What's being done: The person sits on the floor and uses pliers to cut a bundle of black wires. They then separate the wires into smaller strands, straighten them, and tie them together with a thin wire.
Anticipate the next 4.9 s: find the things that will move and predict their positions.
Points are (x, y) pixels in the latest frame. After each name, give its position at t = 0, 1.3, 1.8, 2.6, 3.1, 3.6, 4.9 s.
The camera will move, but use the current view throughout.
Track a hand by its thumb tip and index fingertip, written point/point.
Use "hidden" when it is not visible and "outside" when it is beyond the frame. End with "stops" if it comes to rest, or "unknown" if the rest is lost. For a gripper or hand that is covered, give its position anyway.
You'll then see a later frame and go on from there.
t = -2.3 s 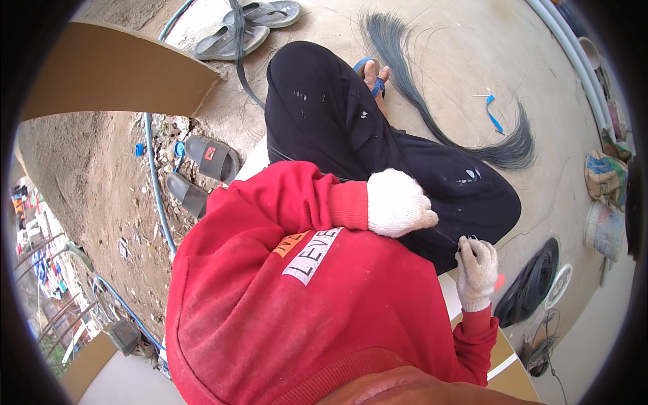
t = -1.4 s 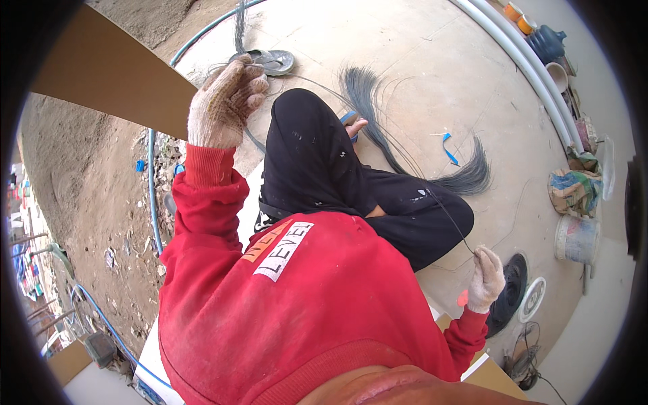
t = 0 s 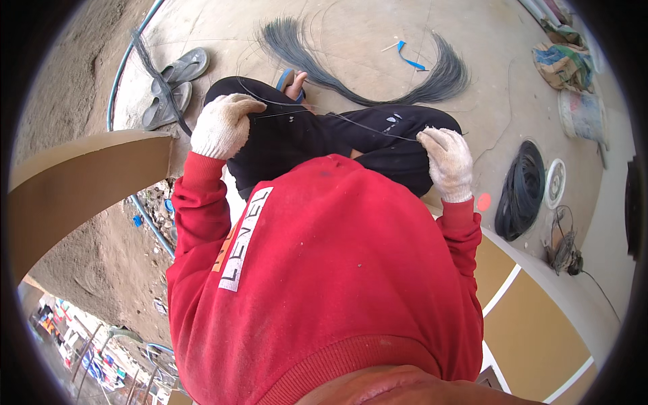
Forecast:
thin twisted wire strand: (334, 114) (247, 58) (239, 52) (299, 7) (332, 17) (350, 57) (340, 24)
left hand: (239, 117)/(258, 106) outside outside unknown
right hand: (428, 148)/(422, 136) (368, 156)/(356, 157) (361, 151)/(349, 151) (431, 74)/(423, 63) (469, 106)/(461, 106) (406, 142)/(426, 107) (516, 213)/(506, 194)

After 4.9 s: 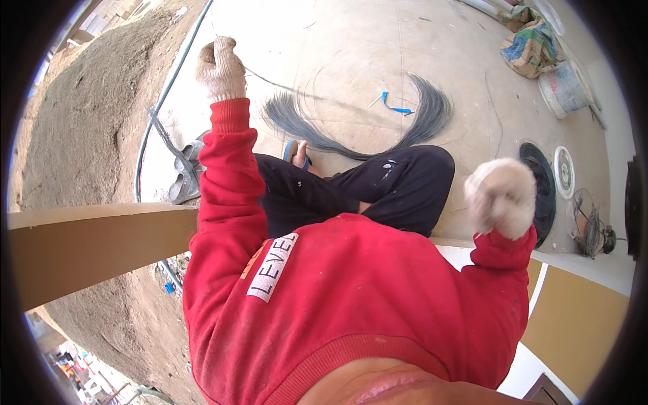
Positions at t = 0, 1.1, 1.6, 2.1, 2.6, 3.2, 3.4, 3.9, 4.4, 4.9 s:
thin twisted wire strand: (314, 97) (396, 87) (345, 138) (355, 113) (375, 97) (369, 141) (364, 165) (330, 129) (359, 140) (393, 155)
left hand: (227, 36)/(230, 42) (226, 51)/(231, 57) (290, 82)/(290, 86) (256, 73)/(258, 79) (258, 65)/(263, 70) (286, 78)/(288, 82) (299, 93)/(299, 99) (241, 102)/(217, 104) (288, 106)/(296, 99) (240, 53)/(251, 44)
right hand: (496, 204)/(479, 190) (535, 153)/(522, 142) (401, 203)/(405, 173) (474, 168)/(459, 166) (504, 140)/(494, 130) (455, 198)/(450, 202) (445, 203)/(455, 178) (374, 176)/(373, 164) (413, 188)/(413, 174) (429, 246)/(421, 245)

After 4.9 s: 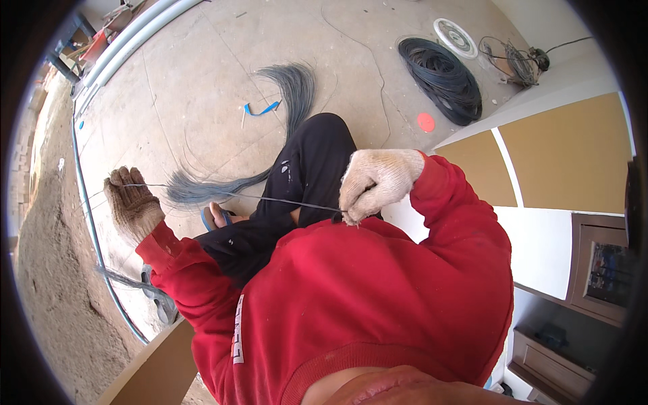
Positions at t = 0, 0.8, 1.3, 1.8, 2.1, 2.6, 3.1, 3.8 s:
thin twisted wire strand: (233, 194) (172, 201) (239, 183) (263, 65) (368, 56) (351, 58) stops
left hand: (108, 190)/(110, 175) (113, 178)/(118, 171) (97, 200)/(98, 209) (108, 148)/(123, 153) (174, 186)/(182, 184) (211, 194)/(220, 199) (215, 189)/(218, 189) (227, 179)/(210, 191)
right hand: (357, 215)/(351, 219) (348, 171)/(347, 173) (327, 172)/(332, 179) (381, 114)/(372, 118) (380, 70)/(379, 75) (249, 169)/(251, 163) (240, 173)/(244, 167) (241, 167)/(243, 162)

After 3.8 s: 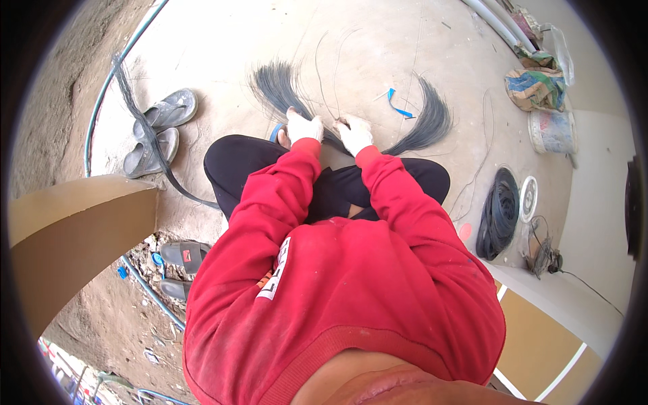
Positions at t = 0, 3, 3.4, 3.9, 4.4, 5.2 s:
thin dark wire strands: (330, 109) (289, 192) (312, 198) (368, 191) (371, 186) (376, 180)
left hand: (316, 117)/(289, 107) (142, 308)/(144, 291) (305, 221)/(299, 195) (356, 208)/(358, 205) (363, 201)/(364, 192) (365, 198)/(369, 189)
right hand: (337, 123)/(341, 120) (389, 139)/(389, 128) (335, 169)/(330, 162) (407, 155)/(408, 121) (394, 166)/(394, 138) (401, 159)/(401, 136)

